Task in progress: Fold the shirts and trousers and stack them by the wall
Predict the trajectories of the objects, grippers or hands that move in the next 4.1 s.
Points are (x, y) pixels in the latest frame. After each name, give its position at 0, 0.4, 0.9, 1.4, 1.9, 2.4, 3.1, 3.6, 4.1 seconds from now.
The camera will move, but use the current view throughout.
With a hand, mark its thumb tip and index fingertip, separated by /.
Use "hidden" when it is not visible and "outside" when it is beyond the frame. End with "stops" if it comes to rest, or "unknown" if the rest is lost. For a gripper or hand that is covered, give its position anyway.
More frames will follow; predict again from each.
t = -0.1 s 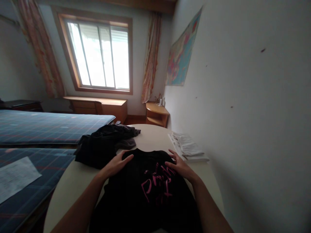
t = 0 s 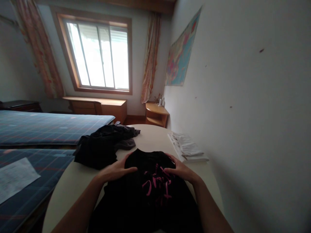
black T-shirt with pink lettering: (148, 193) (150, 202) (144, 170) (144, 175) (142, 159) (142, 162) (146, 157) (145, 154) (145, 151)
left hand: (135, 168)/(135, 153) (133, 172)/(139, 165) (128, 123)/(126, 114) (134, 168)/(128, 150) (114, 132)/(111, 125) (141, 182)/(141, 172) (129, 158)/(130, 157) (129, 170)/(136, 163) (127, 158)/(130, 156)
right hand: (165, 171)/(164, 154) (170, 183)/(161, 171) (169, 134)/(169, 123) (165, 170)/(169, 159) (176, 148)/(176, 141) (166, 166)/(170, 153) (179, 155)/(179, 148) (160, 176)/(159, 169) (172, 159)/(167, 156)

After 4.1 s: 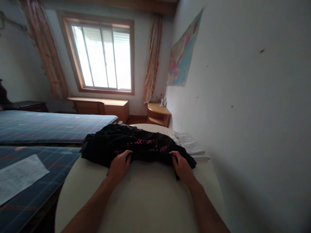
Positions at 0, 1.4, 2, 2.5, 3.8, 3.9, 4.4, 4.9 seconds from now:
black T-shirt with pink lettering: (147, 149) (145, 166) (147, 179) (147, 179) (145, 185) (143, 186) (142, 179) (142, 179)
left hand: (130, 155)/(133, 153) (129, 189)/(129, 188) (130, 194)/(139, 174) (136, 174)/(140, 164) (137, 166)/(135, 166) (136, 155)/(135, 156) (127, 145)/(127, 141) (127, 143)/(127, 143)
right hand: (173, 157)/(169, 154) (185, 165)/(180, 161) (203, 209)/(200, 214) outside/(157, 215) (143, 228)/(134, 216) (150, 204)/(146, 196) (185, 157)/(187, 157) unknown

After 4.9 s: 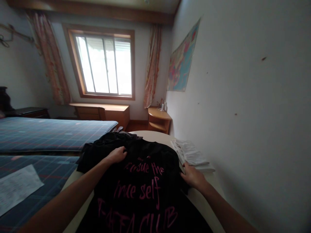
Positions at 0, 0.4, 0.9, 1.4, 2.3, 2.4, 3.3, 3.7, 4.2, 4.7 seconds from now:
black T-shirt with pink lettering: (141, 194) (140, 190) (142, 191) (142, 188) (143, 185) (143, 186) (145, 192) (146, 191) (146, 192) (145, 198)
left hand: (125, 154)/(126, 153) (113, 130)/(113, 129) (135, 153)/(135, 147) (132, 146)/(135, 147) (136, 146)/(136, 137) (138, 150)/(138, 141) (131, 161)/(133, 159) (131, 167)/(133, 164) (131, 175)/(132, 166) (124, 191)/(126, 176)

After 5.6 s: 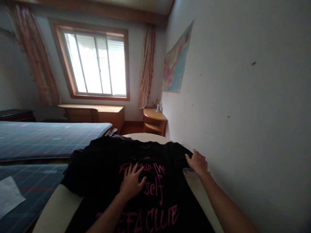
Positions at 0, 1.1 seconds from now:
right hand: (188, 154)/(193, 150) (195, 142)/(193, 139)

